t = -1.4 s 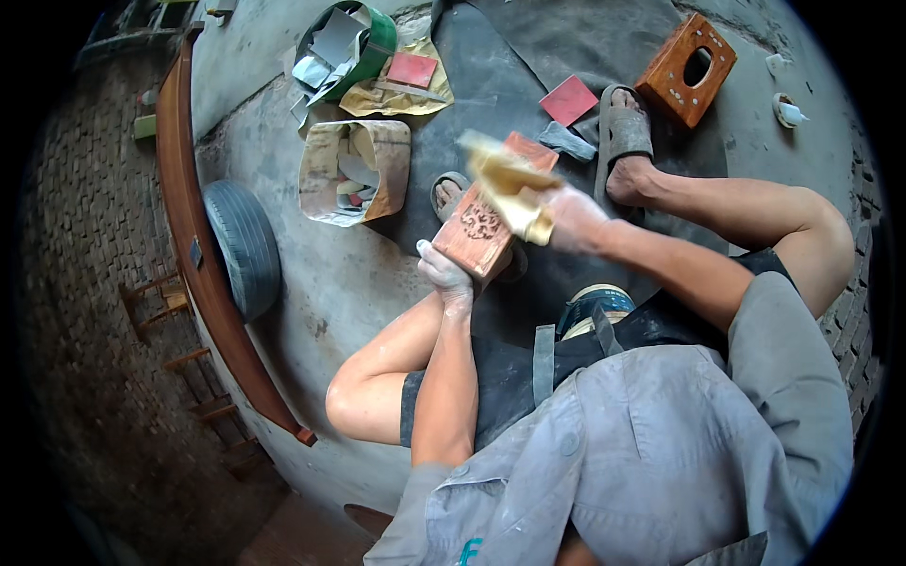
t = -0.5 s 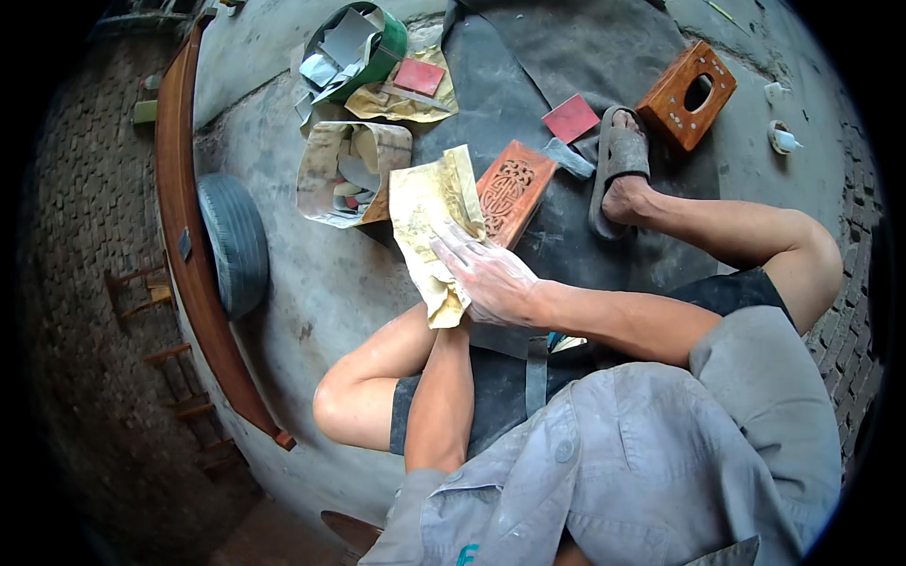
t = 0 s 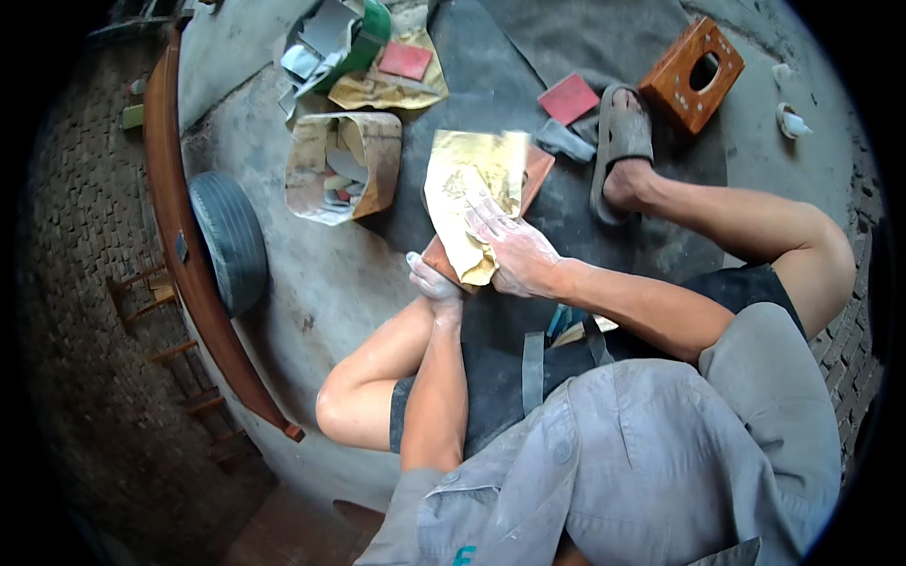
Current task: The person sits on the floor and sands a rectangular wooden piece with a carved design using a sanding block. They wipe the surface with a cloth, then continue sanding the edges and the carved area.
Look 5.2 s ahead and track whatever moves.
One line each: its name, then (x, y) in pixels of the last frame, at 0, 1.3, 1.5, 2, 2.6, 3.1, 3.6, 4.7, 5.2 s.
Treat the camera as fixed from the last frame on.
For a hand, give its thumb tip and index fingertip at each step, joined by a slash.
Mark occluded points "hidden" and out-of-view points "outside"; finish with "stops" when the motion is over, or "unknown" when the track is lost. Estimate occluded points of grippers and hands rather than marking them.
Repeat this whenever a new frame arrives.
carved rectangular wooden box: (488, 215) (489, 209) (469, 224) (447, 209) (507, 145) (547, 175) (522, 239) (541, 208) (543, 213)
yellow sandpaper sheet: (473, 201) (571, 119) (482, 173) (417, 222) (553, 67) (574, 95) (529, 183) (517, 140) (524, 169)
left hand: (409, 252)/(431, 250) (412, 249)/(431, 246) (412, 250)/(421, 246) (424, 253)/(404, 249) (487, 168)/(500, 171) (526, 195)/(534, 202) (475, 186)/(503, 203) (516, 197)/(497, 192) (518, 199)/(512, 199)
right hand: (494, 248)/(480, 197) (562, 138)/(560, 129) (488, 233)/(483, 203) (473, 251)/(464, 216) (539, 80)/(551, 71) (567, 115)/(579, 98) (551, 241)/(532, 194) (538, 218)/(519, 176) (534, 244)/(514, 196)

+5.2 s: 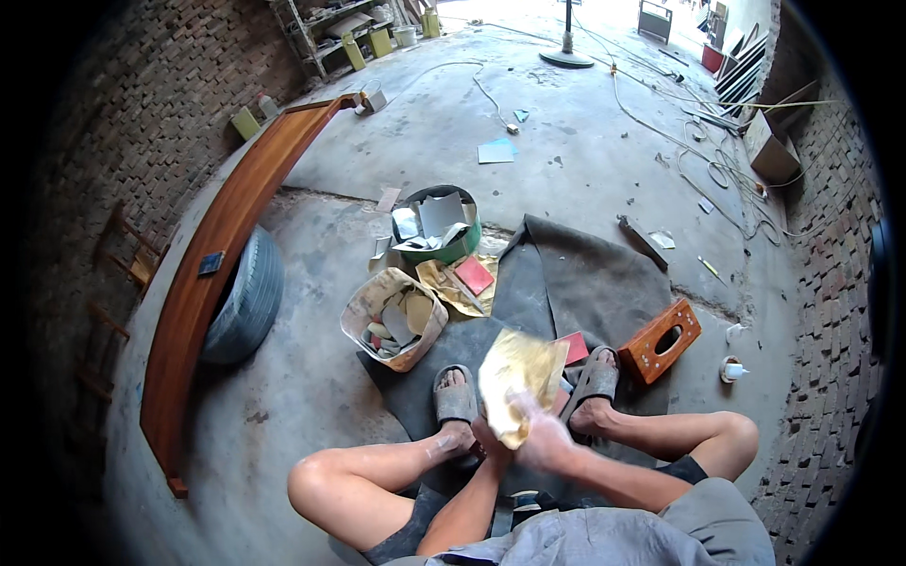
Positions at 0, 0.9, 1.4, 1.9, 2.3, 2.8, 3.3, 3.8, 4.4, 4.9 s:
yellow sandpaper sheet: (520, 383) (524, 386) (592, 366) (502, 416) (518, 413) (512, 406) (536, 383) (543, 365) (551, 366) (529, 408)
left hand: (501, 406)/(494, 406) (479, 400)/(486, 407) (466, 403)/(477, 410) (467, 403)/(469, 408) (478, 404)/(475, 414) (499, 409)/(490, 409) (496, 411)/(488, 413) (502, 412)/(494, 409) (484, 410)/(487, 412) (489, 411)/(478, 417)
right hand: (506, 438)/(505, 400) (520, 443)/(516, 407) (574, 365)/(568, 359) (515, 459)/(511, 419) (509, 460)/(510, 420) (512, 461)/(511, 415) (518, 445)/(520, 401) (520, 434)/(521, 403) (519, 441)/(524, 402) (521, 452)/(524, 414)

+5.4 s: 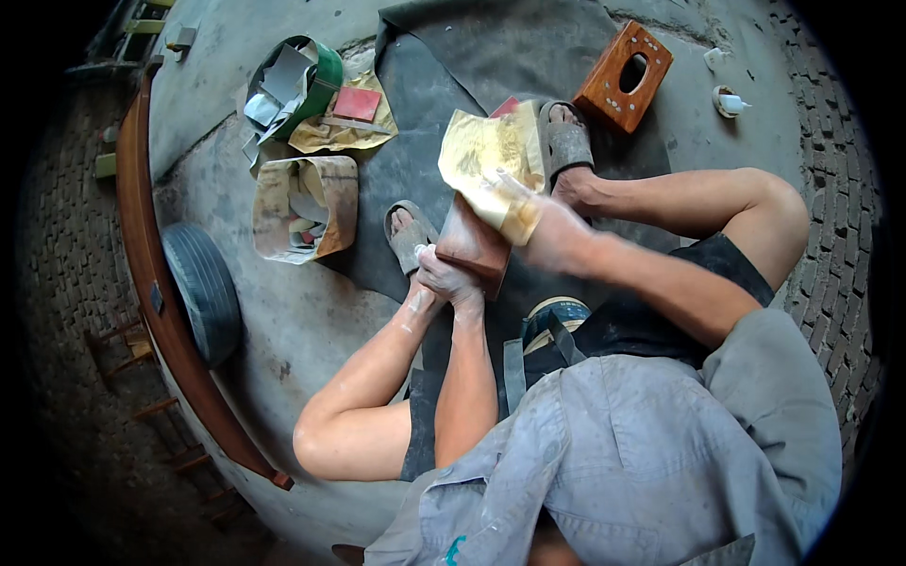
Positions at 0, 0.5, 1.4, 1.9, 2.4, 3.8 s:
yellow sandpaper sheet: (494, 166) (442, 238) (503, 213) (487, 172) (441, 230) (555, 191)
left hand: (433, 240)/(448, 247) (447, 234)/(434, 228) (447, 247)/(446, 240) (472, 239)/(458, 245) (473, 235)/(451, 229) (434, 243)/(442, 249)
right hand: (509, 242)/(482, 202) (471, 296)/(446, 243) (507, 276)/(485, 230) (490, 277)/(465, 230) (460, 292)/(451, 246) (556, 261)/(534, 223)

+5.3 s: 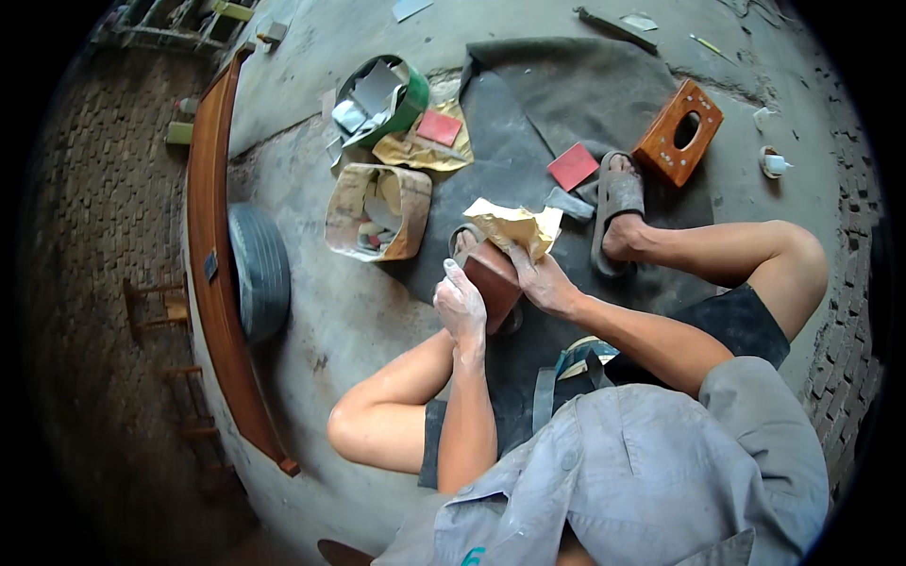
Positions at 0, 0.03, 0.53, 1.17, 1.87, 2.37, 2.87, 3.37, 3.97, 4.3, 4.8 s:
yellow sandpaper sheet: (514, 226) (506, 232) (502, 259) (529, 221) (530, 246) (517, 264) (489, 276) (486, 255) (495, 252) (509, 237) (540, 219)
left hand: (447, 261)/(462, 281) (439, 265)/(457, 286) (414, 278)/(440, 307) (412, 294)/(429, 314) (411, 292)/(434, 311) (417, 287)/(441, 306) (422, 288)/(447, 303) (424, 279)/(449, 294) (421, 287)/(445, 303) (425, 289)/(450, 306) (427, 277)/(451, 292)
right hand: (508, 250)/(503, 232) (504, 251)/(498, 237) (508, 299)/(486, 270) (508, 283)/(504, 254) (529, 292)/(510, 270) (531, 316)/(516, 292) (499, 323)/(481, 293) (508, 310)/(489, 284) (497, 287)/(480, 269) (499, 262)/(498, 244) (527, 263)/(514, 244)

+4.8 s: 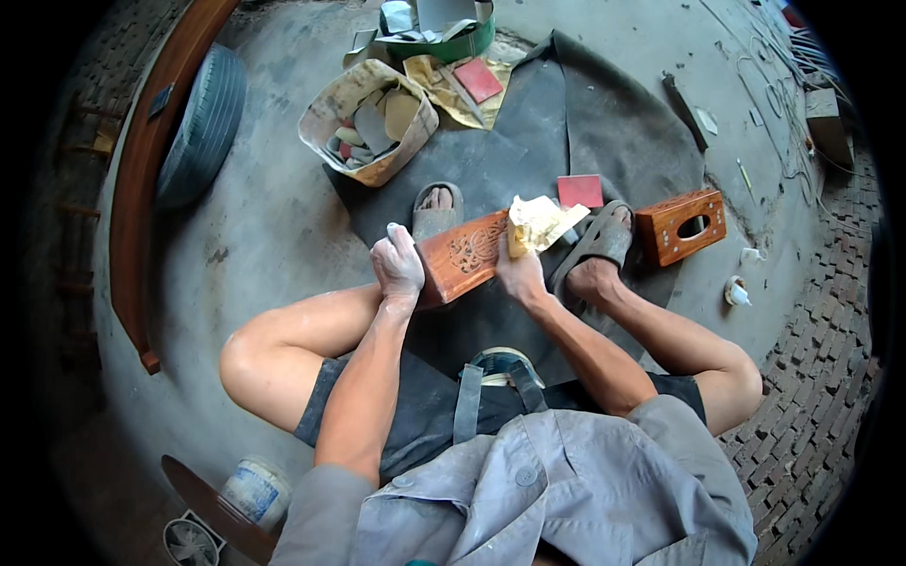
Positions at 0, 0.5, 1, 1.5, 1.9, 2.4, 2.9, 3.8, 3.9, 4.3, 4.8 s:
carved rectangular wooden box: (470, 256) (468, 258) (446, 253) (439, 254) (432, 256) (456, 248) (466, 248) (456, 258) (448, 265) (464, 256) (464, 250)
yellow sandpaper sheet: (541, 224) (434, 258) (478, 223) (504, 235) (496, 247) (429, 261) (393, 259) (539, 153) stops
left hand: (397, 216)/(410, 244) (380, 224)/(399, 249) (374, 227)/(379, 253) (379, 231)/(375, 246) (361, 226)/(366, 251) (370, 229)/(373, 251) (403, 251)/(382, 263) (377, 239)/(378, 264) (374, 241)/(378, 266) (377, 247)/(381, 264) (370, 246)/(373, 270)
right hand: (498, 255)/(495, 229) (427, 295)/(420, 258) (457, 278)/(457, 256) (459, 280)/(457, 250) (461, 291)/(456, 253) (418, 306)/(417, 263) (395, 302)/(391, 260) (480, 221)/(486, 185) (481, 223)/(490, 196) (410, 257)/(416, 225) (402, 272)/(399, 239)

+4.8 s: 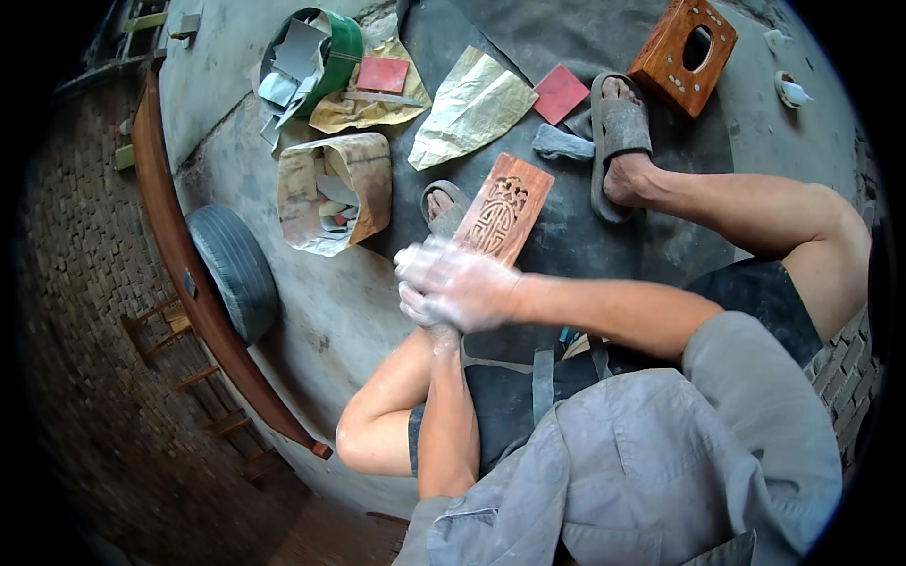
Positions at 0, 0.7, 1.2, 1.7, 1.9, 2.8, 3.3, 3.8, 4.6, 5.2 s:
carved rectangular wooden box: (495, 226) (526, 195) (542, 211) (526, 203) (532, 222) (544, 265) (531, 268) (520, 270) (536, 252) (540, 258)
yellow sandpaper sheet: (470, 109) (470, 109) (467, 103) (457, 52) (468, 111) (460, 314) (507, 287) (503, 266) (521, 231) (526, 228)
left hand: (409, 282)/(427, 296) (474, 242)/(504, 254) (513, 196)/(515, 206) (458, 190)/(497, 213) (449, 229)/(500, 244) (462, 243)/(496, 221) (511, 228)/(499, 224) (513, 232)/(529, 221) (508, 217)/(537, 225) (504, 222)/(535, 227)
right hand: (439, 297)/(418, 272) (508, 110)/(530, 114) (506, 95)/(520, 70) (521, 71)/(515, 57) (563, 124)/(557, 102) (554, 275)/(538, 244) (492, 213)/(487, 175) (486, 202)/(474, 157) (495, 200)/(477, 151) (508, 183)/(492, 139)

